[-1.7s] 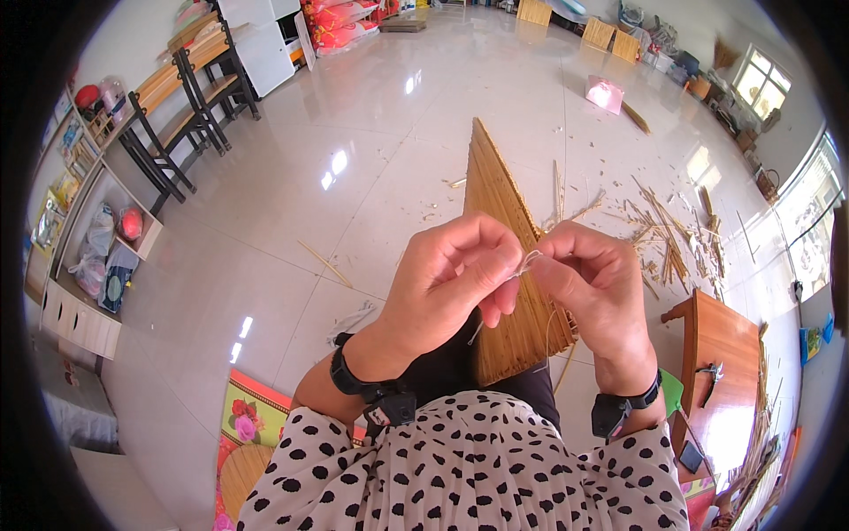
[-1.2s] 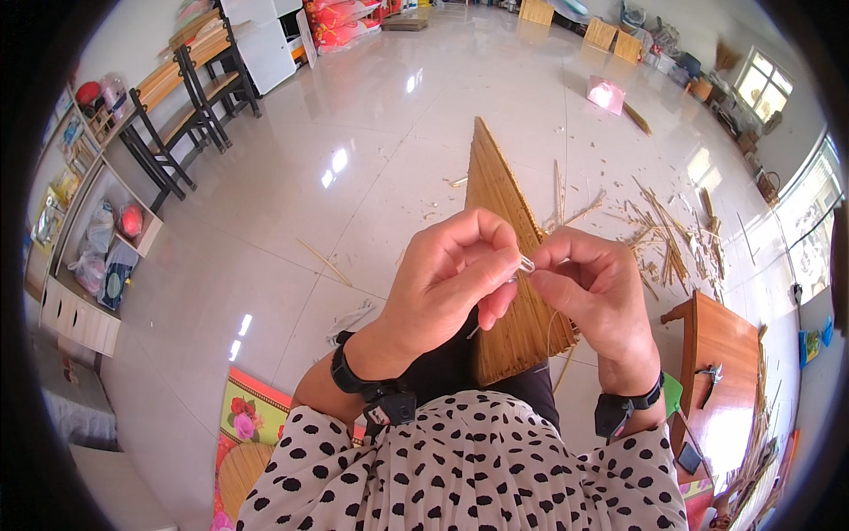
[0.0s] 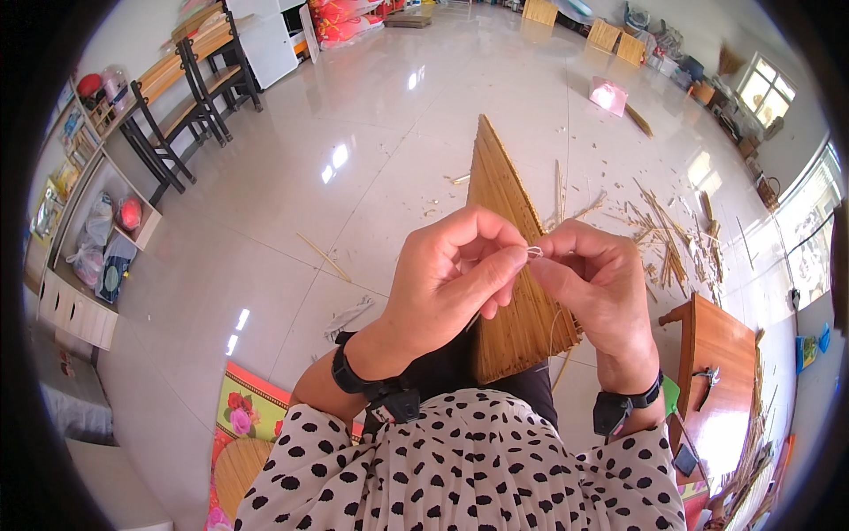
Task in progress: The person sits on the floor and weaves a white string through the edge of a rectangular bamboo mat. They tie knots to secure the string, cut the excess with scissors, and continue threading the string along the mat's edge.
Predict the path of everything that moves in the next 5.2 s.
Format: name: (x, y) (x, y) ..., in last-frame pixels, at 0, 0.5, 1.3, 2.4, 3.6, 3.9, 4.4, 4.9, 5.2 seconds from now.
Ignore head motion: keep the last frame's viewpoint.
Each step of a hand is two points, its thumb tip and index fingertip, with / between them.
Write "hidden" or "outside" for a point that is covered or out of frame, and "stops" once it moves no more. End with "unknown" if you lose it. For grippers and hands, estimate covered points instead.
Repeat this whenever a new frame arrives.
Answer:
white string: (532, 252) (530, 257) (520, 259) (546, 250) (523, 253) (522, 255) (530, 256) (515, 238) (490, 251)
left hand: (517, 251)/(519, 253) (516, 262)/(514, 254) (507, 235)/(517, 233) (512, 266)/(508, 264) (507, 255)/(506, 246) (507, 261)/(505, 239) (507, 267)/(513, 258) (465, 250)/(467, 257) (475, 240)/(472, 242)
right hand: (537, 266)/(537, 262) (538, 269)/(538, 263) (532, 279)/(534, 260) (527, 277)/(532, 255) (526, 277)/(528, 249) (542, 253)/(537, 249) (549, 245)/(544, 243) (608, 197)/(591, 204) (607, 210)/(591, 179)

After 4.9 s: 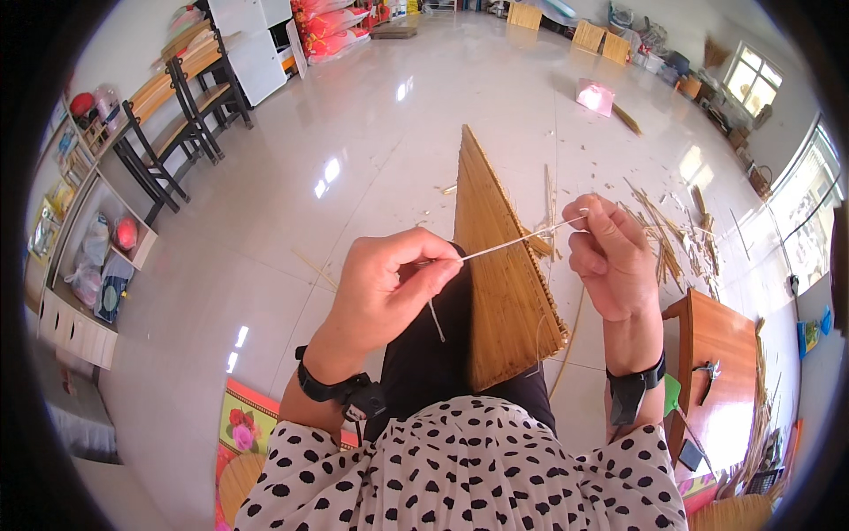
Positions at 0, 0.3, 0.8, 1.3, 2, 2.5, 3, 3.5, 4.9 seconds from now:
white string: (497, 247) (473, 261) (464, 225) (446, 218) (471, 303) (496, 265) (501, 249) (511, 243) (529, 211)
left hand: (448, 261)/(450, 267) (457, 250)/(455, 253) (423, 216)/(420, 216) (435, 221)/(433, 219) (423, 238)/(433, 218) (502, 270)/(495, 243) (479, 246)/(474, 250) (489, 241)/(485, 241) (498, 254)/(520, 203)
right hand: (590, 200)/(573, 208) (589, 213)/(573, 183) (544, 254)/(534, 260) (574, 231)/(558, 207) (530, 256)/(531, 252) (523, 264)/(521, 256) (569, 214)/(570, 204) (518, 266)/(516, 226) (522, 234)/(516, 221)

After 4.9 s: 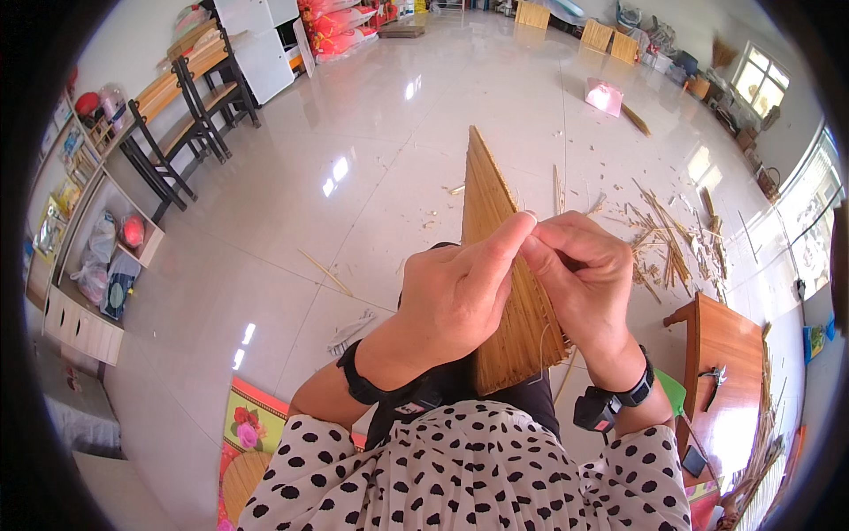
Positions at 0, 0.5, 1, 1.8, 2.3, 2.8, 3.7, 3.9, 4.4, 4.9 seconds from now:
white string: (532, 218) (509, 253) (502, 252) (505, 284) (515, 284) (515, 276) (488, 262) (487, 254) (512, 255) (514, 242)
left hand: (501, 260)/(523, 209) (504, 263)/(492, 227) (483, 252)/(481, 245) (480, 267)/(499, 263) (495, 282)/(510, 267) (492, 280)/(499, 270) (475, 256)/(465, 254) (478, 251)/(469, 248) (497, 257)/(499, 234) (500, 254)/(507, 249)
right hand: (526, 241)/(519, 228) (531, 242)/(524, 238) (523, 255)/(516, 251) (503, 280)/(503, 282) (514, 282)/(511, 286) (514, 279)/(510, 278) (519, 267)/(521, 252) (532, 254)/(537, 228) (508, 272)/(512, 266) (517, 261)/(514, 252)

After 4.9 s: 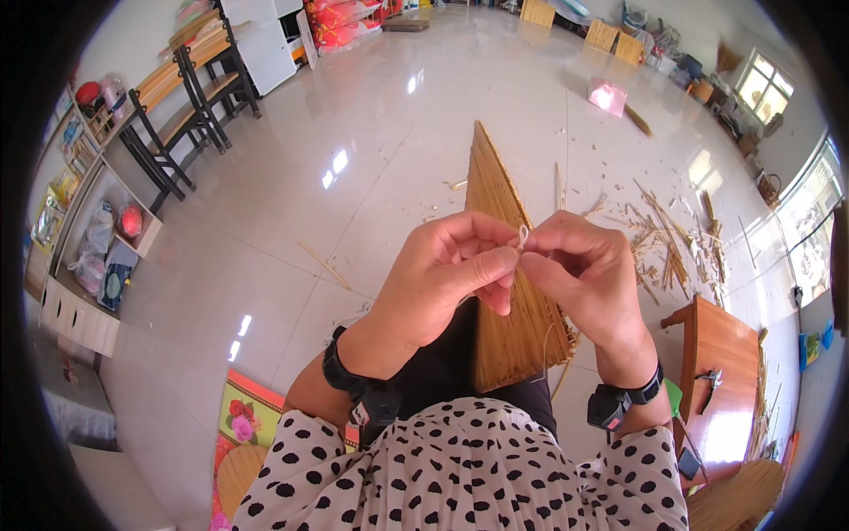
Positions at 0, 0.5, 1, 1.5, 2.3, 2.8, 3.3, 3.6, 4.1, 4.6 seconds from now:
white string: (523, 239) (524, 239) (521, 243) (521, 269) (521, 264) (521, 267) (497, 276) (505, 285) stops
thin beige thread: (545, 345) (545, 345) (545, 345) (545, 345) (545, 345) (545, 345) (545, 345) (539, 344) (528, 342) (539, 344)
left hand: (509, 251)/(515, 246) (504, 246)/(503, 235) (519, 260)/(517, 240) (513, 244)/(518, 250) (511, 266)/(514, 270) (509, 267)/(512, 274) (486, 276)/(486, 282) (491, 284)/(486, 288) stops
right hand: (525, 259)/(522, 250) (543, 246)/(539, 237) (538, 249)/(541, 248) (533, 269)/(537, 266) (534, 267)/(539, 268) (536, 271)/(539, 271) (586, 365)/(563, 348) (564, 379)/(547, 375) (562, 345)/(556, 335) (569, 347)/(564, 342)

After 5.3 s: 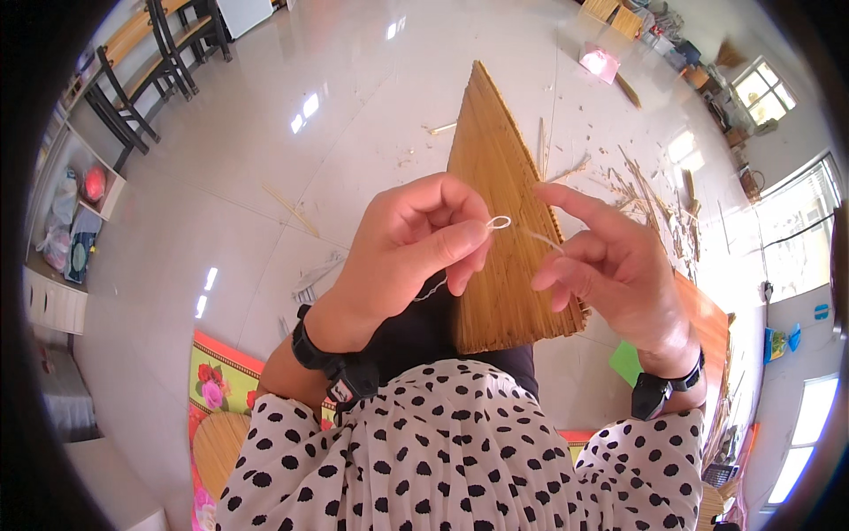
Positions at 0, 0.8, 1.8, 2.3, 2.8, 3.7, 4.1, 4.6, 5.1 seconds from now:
white string: (494, 223) (523, 213) (574, 240) (566, 239) (558, 249) (562, 276) (559, 288) (531, 289) (532, 290)
thin beige thread: (544, 240) (561, 219) (572, 214) (574, 233) (575, 252) (587, 263) (593, 275) (587, 271) (580, 269)
left hand: (479, 226)/(480, 229) (506, 220)/(501, 222) (555, 239)/(548, 245) (554, 238)/(542, 245) (543, 247)/(541, 251) (545, 278)/(537, 282) (540, 294)/(534, 297) (494, 297)/(489, 284) (483, 296)/(477, 293)
right hand: (557, 268)/(543, 203) (570, 231)/(554, 225) (563, 242)/(552, 227) (563, 248)/(554, 229) (561, 261)/(554, 232) (633, 218)/(618, 223) (637, 218)/(618, 219) (623, 208)/(604, 209) (610, 207)/(592, 207)

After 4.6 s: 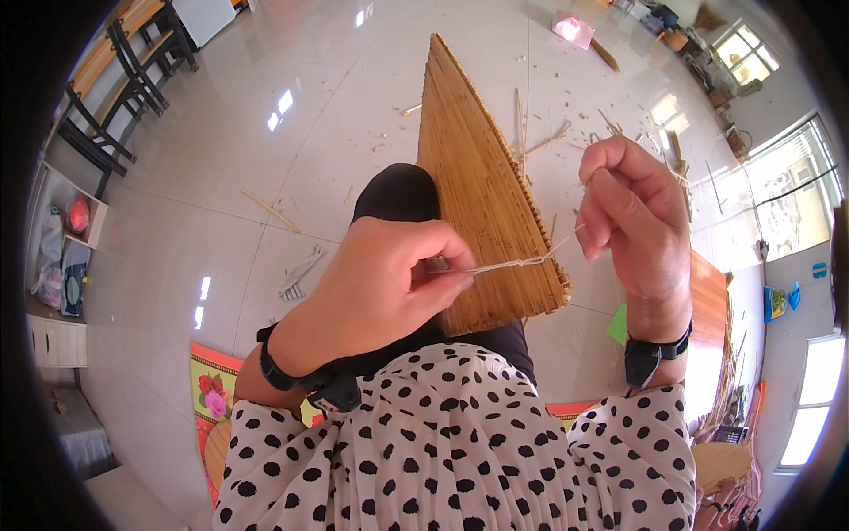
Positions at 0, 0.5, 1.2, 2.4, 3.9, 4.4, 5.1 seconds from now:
white string: (504, 265) (501, 267) (493, 265) (489, 271) (500, 280) (534, 308) (497, 273)
thin beige thread: (564, 242) (557, 239) (537, 236) stops
left hand: (465, 278)/(458, 265) (448, 279)/(439, 277) (432, 270)/(428, 271) (430, 283)/(422, 281) (426, 310)/(442, 306) (484, 361)/(509, 358) (421, 283)/(439, 282)
right hand: (598, 168)/(577, 171) (583, 168)/(564, 170) (596, 164)/(590, 136) (543, 235)/(546, 232) (563, 226)/(570, 231) (553, 221)/(561, 225) (552, 240)/(536, 184)

